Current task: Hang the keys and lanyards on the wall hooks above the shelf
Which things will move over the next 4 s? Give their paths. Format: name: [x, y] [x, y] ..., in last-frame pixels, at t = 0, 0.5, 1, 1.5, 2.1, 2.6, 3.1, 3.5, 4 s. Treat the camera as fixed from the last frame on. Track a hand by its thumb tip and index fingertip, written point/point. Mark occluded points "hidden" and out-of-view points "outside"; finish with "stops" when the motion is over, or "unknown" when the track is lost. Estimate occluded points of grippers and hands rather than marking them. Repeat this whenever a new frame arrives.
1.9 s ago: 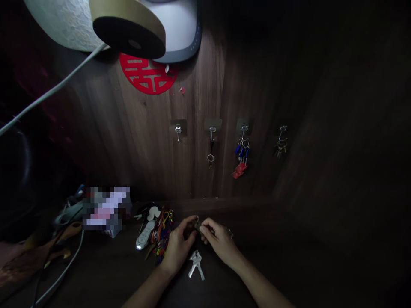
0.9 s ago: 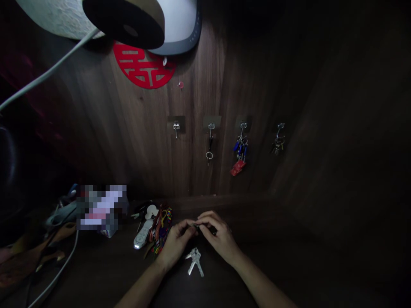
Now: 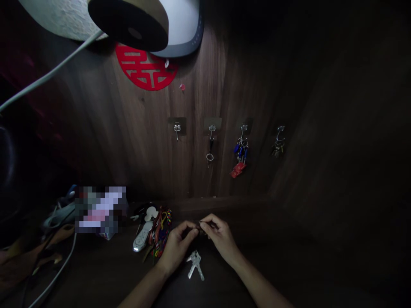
small dark keys on a ring: [200, 229] [200, 229] [261, 178] [284, 147] [280, 151] stops
ring of slim metal keys: hidden hidden [228, 232] [228, 232] [228, 232] [228, 232] [226, 232] [212, 233] [206, 234]
left hand: [198, 230]/[200, 231] [197, 227]/[198, 232] [202, 230]/[202, 238] [205, 232]/[203, 243] [205, 231]/[203, 243] [206, 236]/[205, 244] [194, 233]/[201, 232] [199, 234]/[204, 234] [202, 241]/[208, 231]
right hand: [201, 223]/[201, 228] [205, 221]/[205, 225] [263, 175]/[263, 176] [288, 139]/[289, 141] [278, 155]/[279, 154] [247, 195]/[246, 194] [229, 228]/[221, 230] [216, 228]/[213, 230] [207, 224]/[206, 224]

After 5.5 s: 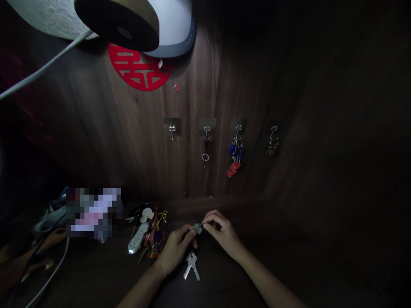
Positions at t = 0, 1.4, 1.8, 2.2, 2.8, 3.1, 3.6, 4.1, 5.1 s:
ring of slim metal keys: [197, 229] [261, 177] [274, 150] [269, 147] [271, 150] stops
set of large silver keys: [191, 265] [191, 265] [191, 265] [191, 265] [191, 265] [191, 265] [191, 265] [189, 254] [197, 230]
left hand: [196, 229]/[197, 243] [201, 236]/[203, 243] [203, 236]/[202, 245] [203, 235]/[202, 244] [202, 236]/[202, 246] [202, 236]/[202, 244] [190, 225]/[193, 224] [186, 225]/[190, 223] [195, 232]/[199, 231]
right hand: [204, 224]/[203, 226] [266, 170]/[266, 170] [280, 140]/[283, 143] [273, 138]/[277, 140] [255, 166]/[259, 165] [233, 192]/[234, 191] [203, 224]/[201, 224] [194, 243]/[192, 245] [200, 222]/[202, 224]

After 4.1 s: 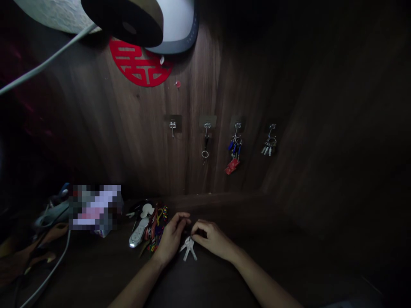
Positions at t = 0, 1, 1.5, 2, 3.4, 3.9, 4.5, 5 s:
set of large silver keys: [189, 247] [197, 224] [196, 223] [199, 221] [213, 210] [234, 199] [275, 172] [282, 145]
left hand: [187, 219]/[190, 217] [195, 226]/[198, 225] [193, 223]/[197, 218] [192, 221]/[198, 222] [196, 223]/[198, 222] [198, 225]/[199, 224] [199, 226]/[199, 229] [200, 226]/[201, 231]
right hand: [194, 236]/[192, 238] [200, 216]/[202, 218] [195, 225]/[196, 216] [203, 214]/[201, 214] [215, 204]/[214, 207] [238, 193]/[237, 195] [277, 163]/[278, 165] [280, 137]/[281, 137]

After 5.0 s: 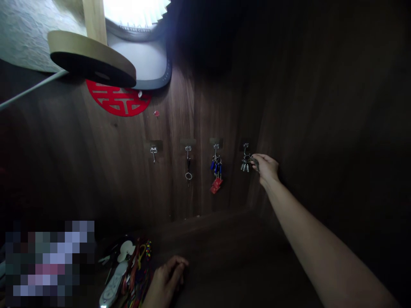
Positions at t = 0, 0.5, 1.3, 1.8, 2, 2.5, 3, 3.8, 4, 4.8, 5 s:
colorful lanyard bundle with silver fob: [128, 274] [128, 274] [128, 274] [128, 274] [128, 274] [124, 276] [164, 286] [165, 286] [165, 285] [161, 295] [161, 295]
black-headed key on a ring: hidden hidden hidden hidden hidden hidden hidden [153, 257] [151, 256] [170, 255] [172, 254]
left hand: [187, 263]/[189, 267] [185, 261]/[188, 267] [186, 264]/[188, 270] [182, 269]/[189, 272] [180, 274]/[189, 270] [154, 268]/[154, 246] [161, 263]/[168, 248] [151, 261]/[160, 244] [148, 262]/[153, 242] [165, 255]/[162, 238] [167, 256]/[164, 241]
right hand: [253, 156]/[253, 156] [249, 154]/[251, 155] [236, 195]/[238, 192] [194, 232]/[193, 230] [183, 248]/[180, 247] [183, 248]/[180, 248] [184, 252]/[179, 252] [186, 254]/[184, 257] [190, 251]/[188, 255] [176, 266]/[172, 248] [175, 264]/[174, 258]

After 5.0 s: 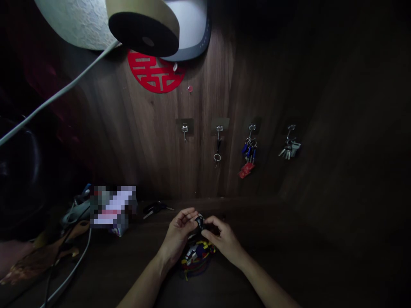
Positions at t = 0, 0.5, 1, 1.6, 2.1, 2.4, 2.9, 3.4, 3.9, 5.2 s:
black-headed key on a ring: [200, 223] [208, 225] [205, 222] [202, 229] [217, 224] [217, 205] [189, 158] stops
black fob key bunch: [155, 208] [155, 208] [155, 208] [155, 208] [155, 208] [155, 208] [155, 208] [155, 208] [155, 208] [164, 214]
left hand: [197, 223]/[193, 211] [201, 228]/[202, 218] [202, 231]/[204, 229] [198, 224]/[199, 228] [183, 213]/[184, 212] [178, 210]/[180, 214] [177, 209]/[178, 214] [178, 209]/[179, 214] [179, 210]/[180, 215] [163, 218]/[164, 208]
right hand: [203, 231]/[202, 227] [211, 218]/[210, 224] [209, 219]/[212, 227] [204, 229]/[203, 233] [219, 213]/[217, 217] [213, 189]/[214, 192] [186, 145]/[188, 149] [190, 157]/[188, 159] [206, 194]/[204, 196] [221, 211]/[218, 213]

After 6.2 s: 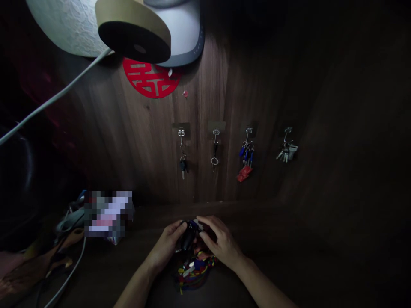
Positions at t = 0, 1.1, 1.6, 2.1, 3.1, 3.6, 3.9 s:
black fob key bunch: [191, 233] [193, 231] [199, 233] [199, 235] [176, 159] [184, 152] [182, 154]
left hand: [190, 224]/[194, 230] [198, 233]/[201, 231] [195, 227]/[200, 223] [201, 232]/[201, 234] [176, 152]/[175, 157] [182, 140]/[180, 146] [180, 143]/[179, 147]
right hand: [203, 234]/[196, 220] [206, 229]/[201, 229] [209, 225]/[209, 230] [207, 227]/[206, 232] [218, 212]/[216, 214] stops

